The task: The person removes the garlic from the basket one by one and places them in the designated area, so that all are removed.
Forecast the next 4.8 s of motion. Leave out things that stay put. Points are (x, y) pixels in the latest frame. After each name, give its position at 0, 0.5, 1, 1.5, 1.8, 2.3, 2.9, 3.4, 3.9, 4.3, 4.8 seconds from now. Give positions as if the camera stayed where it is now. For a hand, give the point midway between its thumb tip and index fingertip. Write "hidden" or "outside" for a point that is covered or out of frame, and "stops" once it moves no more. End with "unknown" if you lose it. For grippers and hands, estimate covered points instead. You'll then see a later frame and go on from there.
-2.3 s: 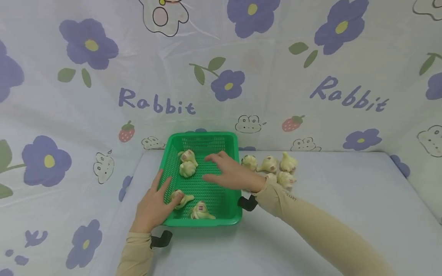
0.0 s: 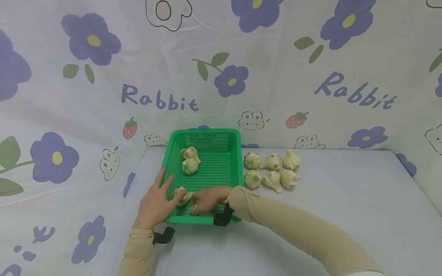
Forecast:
garlic bulb: (200, 209) (197, 206) (194, 197) (196, 189) (201, 183) (208, 177) (243, 174) (258, 187) (252, 200) stops
right hand: (197, 203) (195, 205) (193, 195) (197, 187) (202, 182) (210, 177) (242, 173) (255, 183) (250, 196) (247, 199) (249, 196)

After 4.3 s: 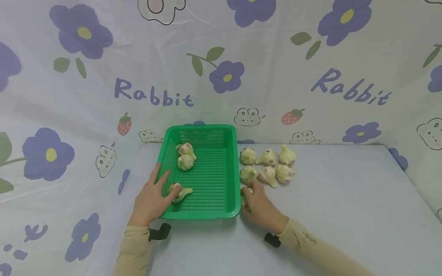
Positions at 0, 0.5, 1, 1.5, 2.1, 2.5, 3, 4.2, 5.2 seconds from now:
garlic bulb: (178, 192) (178, 192) (178, 192) (178, 192) (178, 192) (178, 192) (178, 192) (177, 198) (182, 182)
right hand: (243, 195) (245, 192) (247, 178) (225, 173) (203, 173) (191, 177) (181, 186) (182, 196) (187, 182)

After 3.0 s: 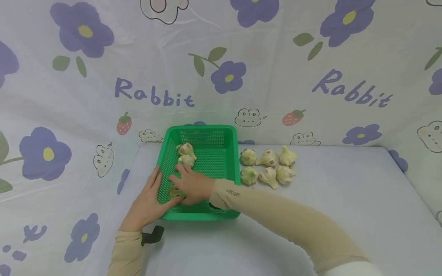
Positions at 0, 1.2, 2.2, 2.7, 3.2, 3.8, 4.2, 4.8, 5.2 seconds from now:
garlic bulb: (176, 192) (177, 198) (183, 182) (187, 177) (202, 171) (236, 169) (260, 173) (278, 180) (274, 193)
right hand: (182, 187) (182, 196) (188, 183) (191, 178) (205, 172) (235, 169) (256, 172) (273, 178) (269, 190)

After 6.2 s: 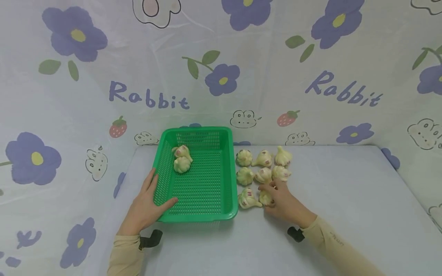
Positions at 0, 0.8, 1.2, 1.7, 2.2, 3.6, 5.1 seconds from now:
right hand: (262, 192) (265, 182) (264, 179) (253, 174) (231, 171) (185, 162) (183, 168)

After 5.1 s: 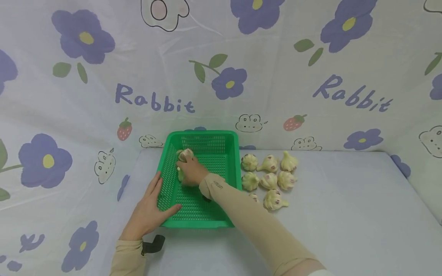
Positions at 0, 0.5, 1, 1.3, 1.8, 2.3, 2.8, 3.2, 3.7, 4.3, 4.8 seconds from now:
garlic bulb: (183, 175) (183, 175) (185, 173) (185, 172) (188, 171) (201, 170) (226, 169) (244, 170) (270, 178) (294, 184) (294, 194)
right hand: (187, 171) (186, 171) (188, 168) (188, 169) (189, 167) (204, 168) (226, 166) (243, 167) (268, 174) (289, 180) (289, 187)

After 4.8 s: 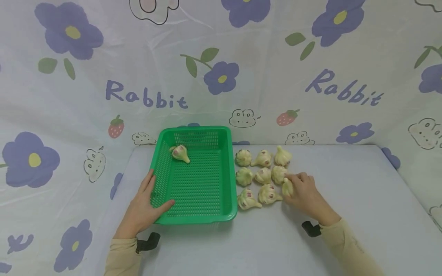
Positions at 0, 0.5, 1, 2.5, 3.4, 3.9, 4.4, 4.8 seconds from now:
right hand: (283, 182) (285, 185) (284, 184) (272, 171) (240, 165) (221, 168) (208, 164) (195, 160)

